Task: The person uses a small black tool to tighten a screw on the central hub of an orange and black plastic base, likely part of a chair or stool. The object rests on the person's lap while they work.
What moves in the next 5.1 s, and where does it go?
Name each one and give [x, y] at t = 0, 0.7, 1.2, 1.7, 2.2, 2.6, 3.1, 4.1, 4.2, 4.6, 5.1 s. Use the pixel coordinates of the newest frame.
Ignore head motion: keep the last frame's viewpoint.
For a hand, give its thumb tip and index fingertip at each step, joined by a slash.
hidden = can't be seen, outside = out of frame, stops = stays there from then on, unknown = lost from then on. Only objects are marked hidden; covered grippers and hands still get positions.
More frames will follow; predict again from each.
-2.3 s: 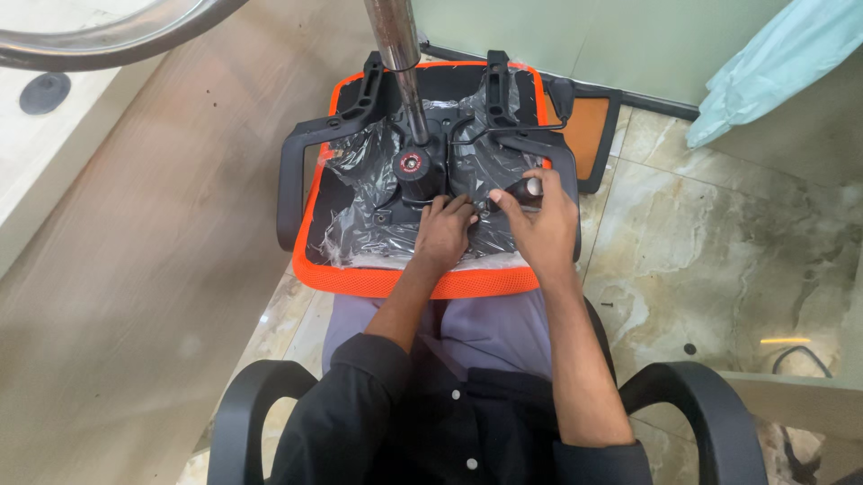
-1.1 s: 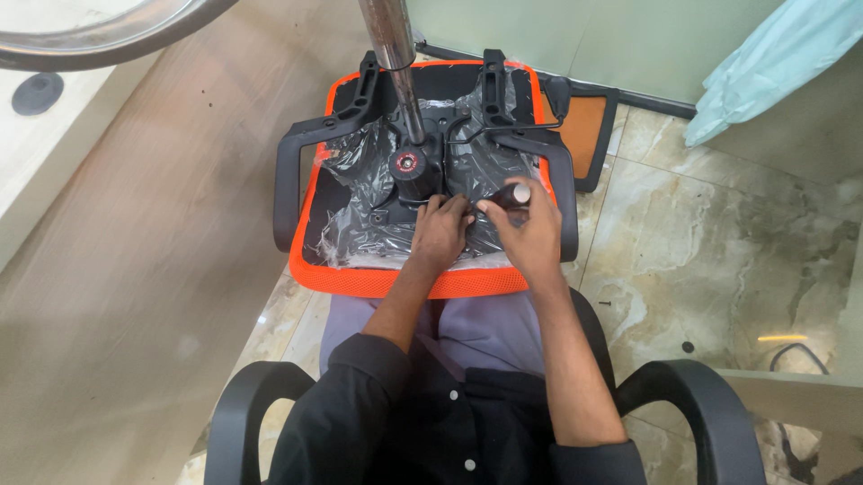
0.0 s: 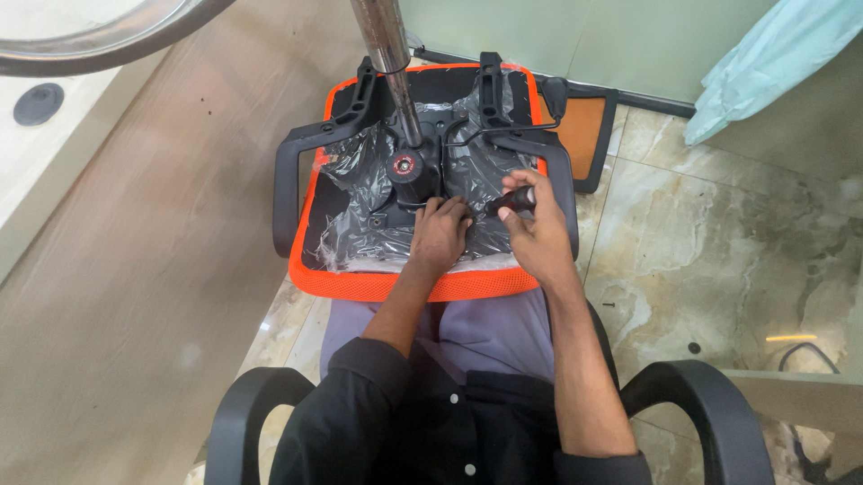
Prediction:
right hand: [504, 209]/[514, 174] [491, 200]/[511, 169] [500, 189]/[529, 176] [503, 198]/[528, 179] [497, 202]/[514, 167] [488, 202]/[512, 169] [490, 203]/[509, 168] [493, 195]/[514, 160] [490, 193]/[520, 170] [485, 198]/[515, 168] [494, 186]/[533, 169]

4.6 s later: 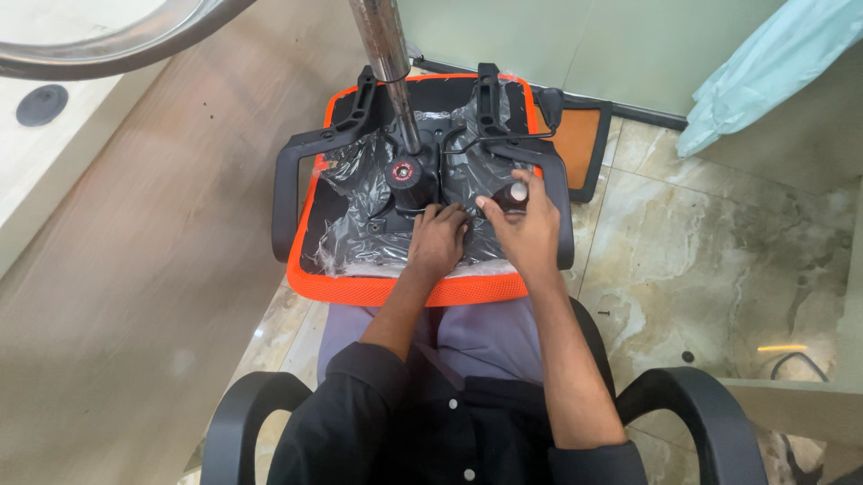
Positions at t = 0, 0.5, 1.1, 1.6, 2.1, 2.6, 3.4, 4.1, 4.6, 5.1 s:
right hand: [485, 203]/[515, 174] [495, 192]/[533, 176] [503, 207]/[524, 170] [494, 207]/[504, 172] [499, 200]/[521, 168] [498, 208]/[513, 178] [482, 201]/[509, 182] [490, 204]/[496, 177] [478, 207]/[487, 180] [484, 213]/[489, 189]

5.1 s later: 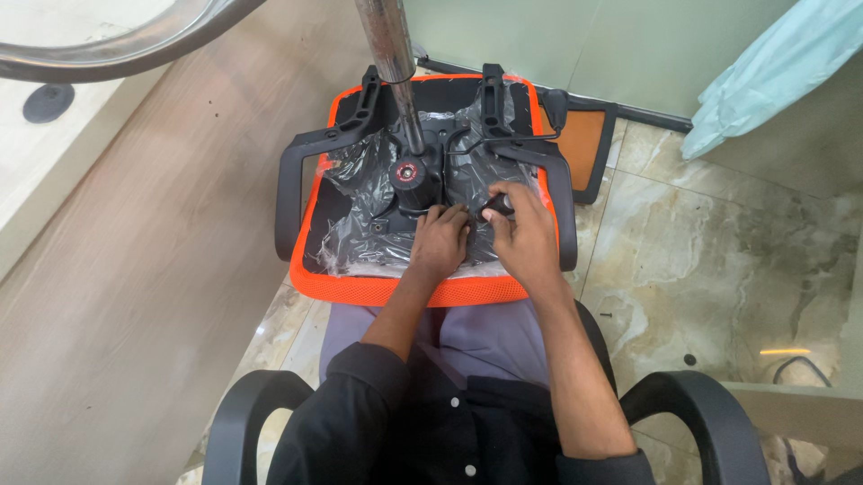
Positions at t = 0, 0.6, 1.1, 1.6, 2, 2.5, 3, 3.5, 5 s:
black screwdriver with silver cap: [498, 206] [526, 210] [517, 206] [497, 201] [501, 203] [494, 203] stops
right hand: [487, 213]/[492, 189] [513, 202]/[541, 187] [500, 200]/[527, 179] [479, 206]/[500, 179] [494, 207]/[501, 176] [487, 209]/[489, 175] [488, 210]/[485, 180] [487, 216]/[479, 181] [483, 218]/[493, 178]

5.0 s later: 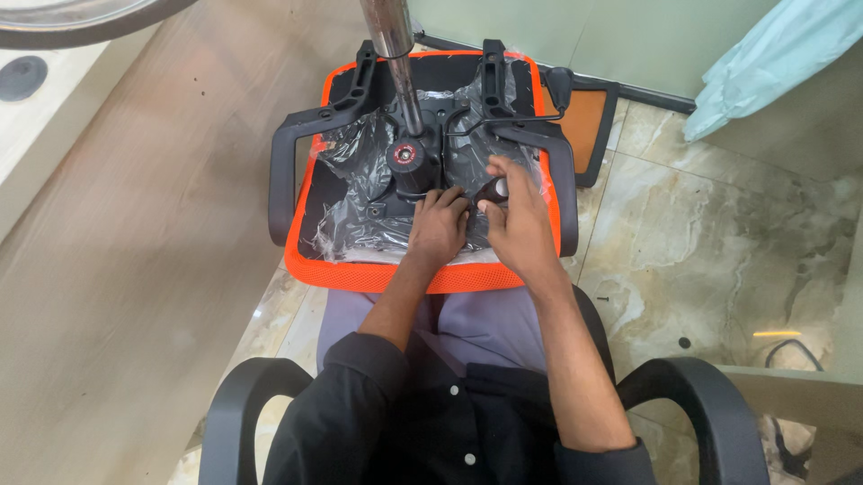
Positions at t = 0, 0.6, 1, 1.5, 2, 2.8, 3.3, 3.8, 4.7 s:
black screwdriver with silver cap: [491, 191] [488, 191] [490, 190] [490, 179] [493, 165] [492, 168] [491, 167] [497, 177] [511, 182]
right hand: [483, 204]/[494, 162] [493, 199]/[482, 175] [476, 196]/[486, 168] [474, 189]/[488, 155] [474, 175]/[496, 142] [478, 181]/[490, 140] [485, 182]/[486, 136] [480, 180]/[499, 151] [493, 185]/[515, 165]

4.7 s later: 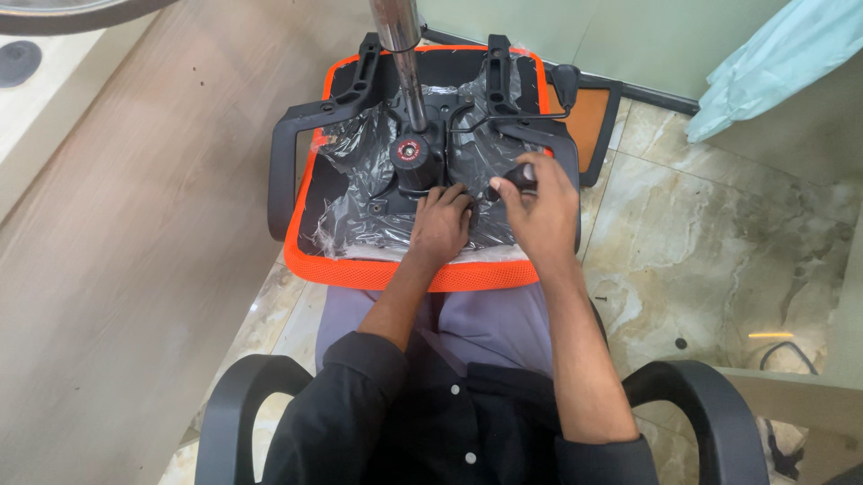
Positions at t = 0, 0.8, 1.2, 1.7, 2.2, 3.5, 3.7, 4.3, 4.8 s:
black screwdriver with silver cap: [515, 179] [503, 178] [499, 169] [506, 179] [506, 170] [524, 179] [519, 178] [512, 170] [518, 177]
right hand: [497, 182]/[519, 162] [498, 189]/[501, 145] [479, 169]/[504, 146] [479, 174]/[511, 163] [480, 169]/[509, 144] [510, 173]/[540, 152] [499, 180]/[533, 143] [484, 178]/[499, 162] [487, 187]/[513, 163]

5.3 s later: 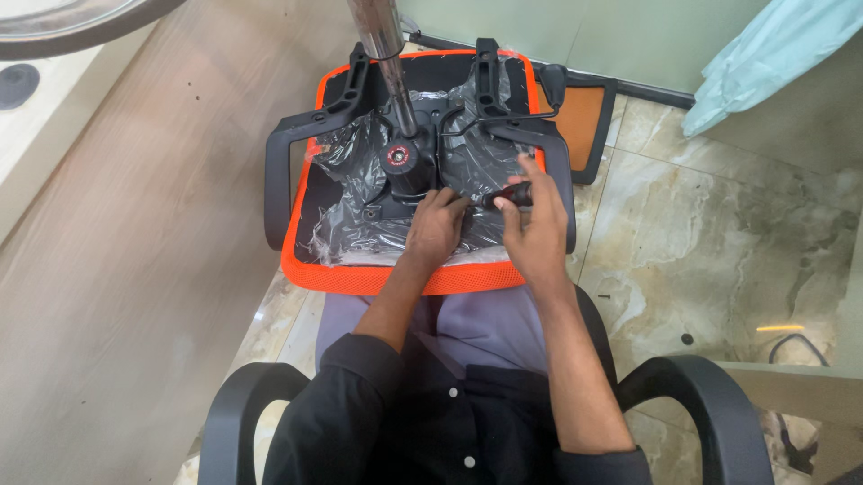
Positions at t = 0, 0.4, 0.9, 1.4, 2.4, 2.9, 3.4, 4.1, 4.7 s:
black screwdriver with silver cap: [510, 197] [491, 210] [486, 209] [487, 203] [472, 198] [482, 198] [469, 202] stops
right hand: [503, 198]/[521, 160] [495, 224]/[492, 196] [478, 223]/[491, 189] [477, 214]/[493, 182] [466, 209]/[471, 173] [478, 206]/[486, 173] [464, 212]/[465, 184] [461, 208]/[472, 178] [465, 208]/[466, 171]

